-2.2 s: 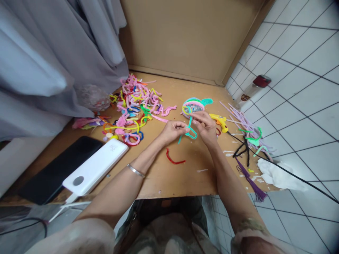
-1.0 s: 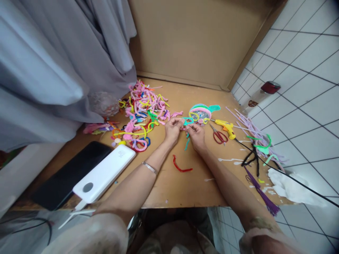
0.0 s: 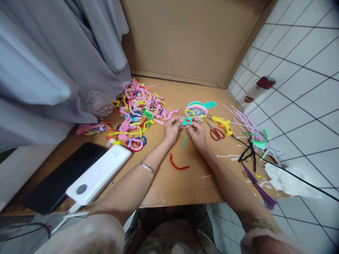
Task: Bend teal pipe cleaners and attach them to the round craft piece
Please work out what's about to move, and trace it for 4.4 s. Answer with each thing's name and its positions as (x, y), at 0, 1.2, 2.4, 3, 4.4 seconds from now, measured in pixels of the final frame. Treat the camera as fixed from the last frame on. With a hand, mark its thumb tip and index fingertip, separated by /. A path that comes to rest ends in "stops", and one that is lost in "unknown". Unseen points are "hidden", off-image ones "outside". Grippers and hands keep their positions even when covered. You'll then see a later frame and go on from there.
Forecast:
looped teal pipe cleaner: (186, 121) (189, 122) (184, 120) (192, 131) (192, 128)
left hand: (185, 118)/(182, 120) (191, 122)/(188, 124) (185, 121)/(183, 127) (195, 132)/(188, 137) (196, 132)/(191, 135)
right hand: (185, 126)/(185, 128) (187, 125)/(188, 129) (189, 127)/(183, 127) (191, 124)/(193, 125) (194, 123)/(190, 121)

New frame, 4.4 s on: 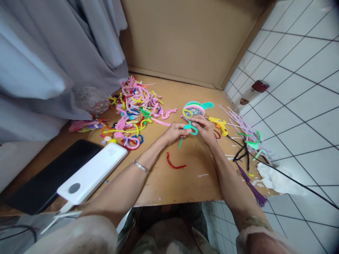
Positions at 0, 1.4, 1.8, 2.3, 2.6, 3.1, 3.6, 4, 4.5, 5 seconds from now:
looped teal pipe cleaner: (190, 128) (187, 125) (188, 126) (189, 125) (191, 125) (190, 123) (189, 124) (186, 121) (188, 122) (188, 124)
left hand: (193, 132)/(188, 135) (195, 131)/(189, 130) (190, 124)/(189, 123) (190, 123)/(188, 122) (191, 124)/(187, 123) (193, 127)/(188, 129) (192, 128)/(187, 129) (188, 124)/(184, 126) (190, 124)/(185, 126) (190, 124)/(187, 124)

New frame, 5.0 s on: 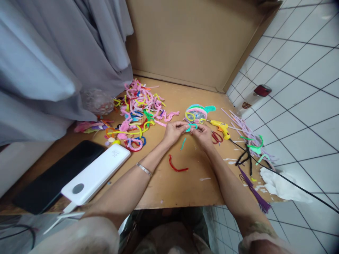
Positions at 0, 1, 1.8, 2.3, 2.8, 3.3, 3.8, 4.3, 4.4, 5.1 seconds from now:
left hand: (193, 127)/(190, 127) (185, 122)/(182, 128) (186, 125)/(184, 129) (185, 127)/(185, 130) (190, 125)/(187, 130) (193, 127)/(188, 129) (190, 125)/(186, 126) (192, 127)/(188, 127) stops

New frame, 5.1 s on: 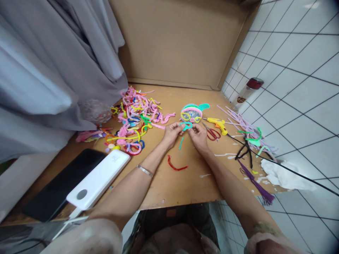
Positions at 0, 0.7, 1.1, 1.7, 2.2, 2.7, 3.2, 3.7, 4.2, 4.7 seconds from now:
looped teal pipe cleaner: (186, 126) (190, 133) (189, 132) (189, 133) (189, 133) (187, 133) (186, 133) (185, 130) stops
left hand: (187, 126)/(183, 129) (191, 134)/(187, 135) (190, 132)/(186, 134) (191, 134)/(187, 134) (190, 133)/(186, 134) (188, 132)/(186, 134) (187, 133)/(186, 135) (190, 130)/(186, 132) (192, 132)/(188, 130) (193, 133)/(187, 130)

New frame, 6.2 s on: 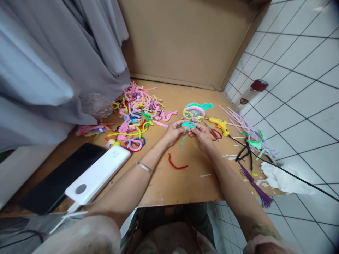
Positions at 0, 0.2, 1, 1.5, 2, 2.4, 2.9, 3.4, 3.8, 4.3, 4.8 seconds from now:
looped teal pipe cleaner: (188, 126) (188, 125) (188, 126) (187, 126) (175, 117) (178, 119) (182, 121) (185, 123) stops
short teal pipe cleaner piece: hidden hidden hidden hidden (178, 146) (188, 127) (193, 125) (194, 127) (197, 130) (194, 128) (193, 128)
left hand: (190, 129)/(189, 124) (191, 128)/(189, 124) (191, 129)/(189, 129) (190, 128)/(187, 128) (178, 117)/(174, 117) (182, 119)/(179, 121) (185, 122)/(183, 122) (189, 124)/(186, 124) stops
right hand: (188, 127)/(189, 129) (188, 128)/(188, 128) (188, 128)/(191, 130) (188, 127)/(191, 131) (180, 145)/(178, 146) (189, 129)/(188, 130) (191, 126)/(191, 127) stops

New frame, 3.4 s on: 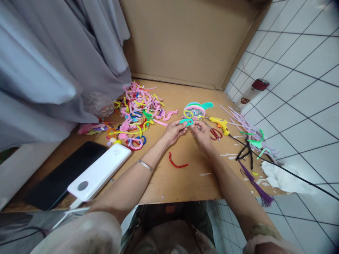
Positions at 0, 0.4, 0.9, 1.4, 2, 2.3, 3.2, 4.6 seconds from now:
looped teal pipe cleaner: (186, 122) (186, 122) (186, 122) (186, 122) (187, 122) (187, 122) (183, 121) (195, 130)
short teal pipe cleaner piece: (194, 126) (197, 129) (194, 127) (193, 127) (192, 126) (192, 126) (187, 129) hidden
left hand: (189, 123)/(187, 123) (190, 123)/(187, 123) (190, 123)/(187, 123) (190, 123)/(187, 123) (190, 123)/(188, 123) (191, 123)/(188, 124) (186, 120)/(182, 125) (198, 132)/(192, 135)

